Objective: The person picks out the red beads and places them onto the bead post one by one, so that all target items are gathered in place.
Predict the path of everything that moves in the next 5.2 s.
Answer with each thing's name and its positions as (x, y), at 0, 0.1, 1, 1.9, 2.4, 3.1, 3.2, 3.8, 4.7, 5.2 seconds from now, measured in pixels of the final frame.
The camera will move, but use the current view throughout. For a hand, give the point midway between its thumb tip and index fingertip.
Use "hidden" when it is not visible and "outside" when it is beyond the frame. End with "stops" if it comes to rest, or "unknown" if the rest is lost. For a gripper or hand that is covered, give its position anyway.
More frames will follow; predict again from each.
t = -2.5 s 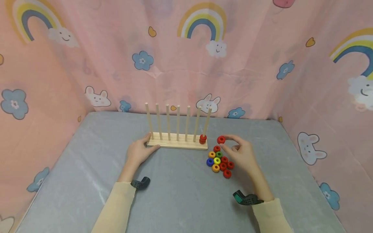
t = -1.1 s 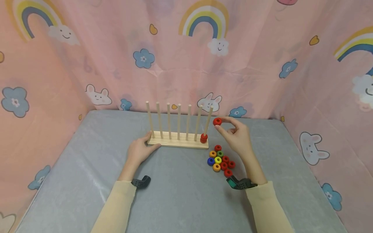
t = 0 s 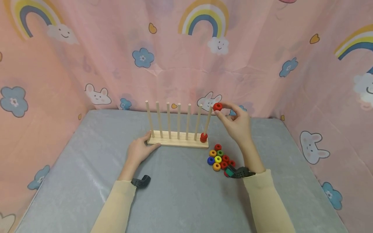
red wooden bead: (217, 107) (217, 106) (212, 107) (211, 110) (212, 110) (205, 134) stops
right hand: (221, 108) (221, 107) (216, 108) (216, 110) (216, 111) (219, 111) (220, 112) (226, 116) (233, 136) (228, 144)

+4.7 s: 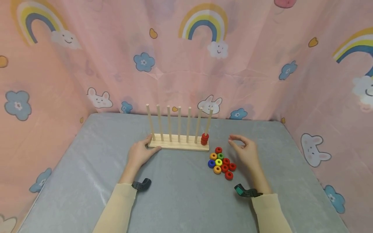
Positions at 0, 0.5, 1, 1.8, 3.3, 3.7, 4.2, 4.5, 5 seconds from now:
red wooden bead: (219, 150) (219, 150) (219, 150) (218, 151) (221, 148) (222, 146) (224, 141) stops
right hand: (233, 138) (228, 147) (227, 149) (224, 150) (225, 148) (226, 146) (228, 141) (228, 139) (230, 138)

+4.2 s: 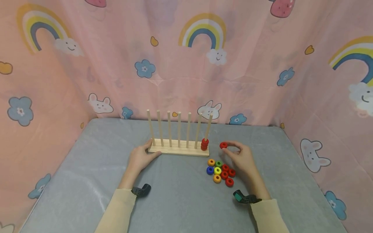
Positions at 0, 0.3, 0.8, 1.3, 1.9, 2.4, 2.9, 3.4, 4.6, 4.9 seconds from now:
red wooden bead: (223, 146) (224, 144) (225, 143) (224, 143) (223, 140) (221, 134) (219, 131) (217, 125) (213, 113) (212, 114)
right hand: (228, 146) (228, 144) (229, 143) (228, 143) (228, 141) (225, 135) (223, 131) (221, 126) (218, 113) (216, 114)

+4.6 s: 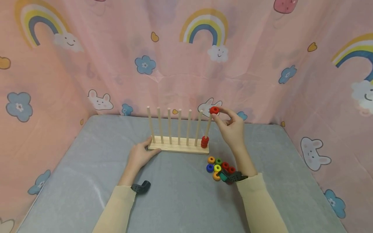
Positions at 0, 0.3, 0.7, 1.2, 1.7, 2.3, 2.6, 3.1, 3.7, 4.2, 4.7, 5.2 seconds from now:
red wooden bead: (214, 111) (213, 111) (213, 111) (213, 112) (213, 113) (212, 114) (212, 116) (206, 135) stops
right hand: (219, 111) (217, 111) (217, 112) (217, 112) (217, 114) (217, 115) (216, 116) (218, 116) (226, 121) (234, 137) (240, 155) (240, 163)

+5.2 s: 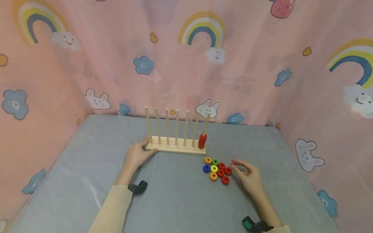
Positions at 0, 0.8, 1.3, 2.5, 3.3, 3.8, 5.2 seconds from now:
red wooden bead: (228, 171) (228, 171) (228, 171) (228, 170) (230, 168) (231, 167) (232, 162)
right hand: (236, 163) (234, 170) (232, 171) (232, 171) (233, 168) (234, 166) (234, 162)

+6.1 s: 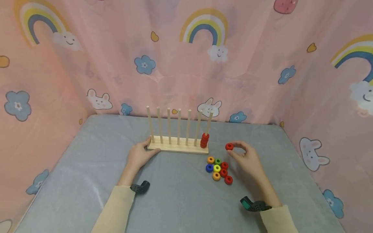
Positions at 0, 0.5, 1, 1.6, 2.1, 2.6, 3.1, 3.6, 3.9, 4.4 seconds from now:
red wooden bead: (229, 147) (223, 138) (218, 128) (217, 114) (222, 112) (220, 111) (217, 111) (215, 112) stops
right hand: (233, 147) (227, 138) (223, 128) (222, 114) (226, 112) (226, 112) (223, 112) (220, 112) (219, 111) (217, 112)

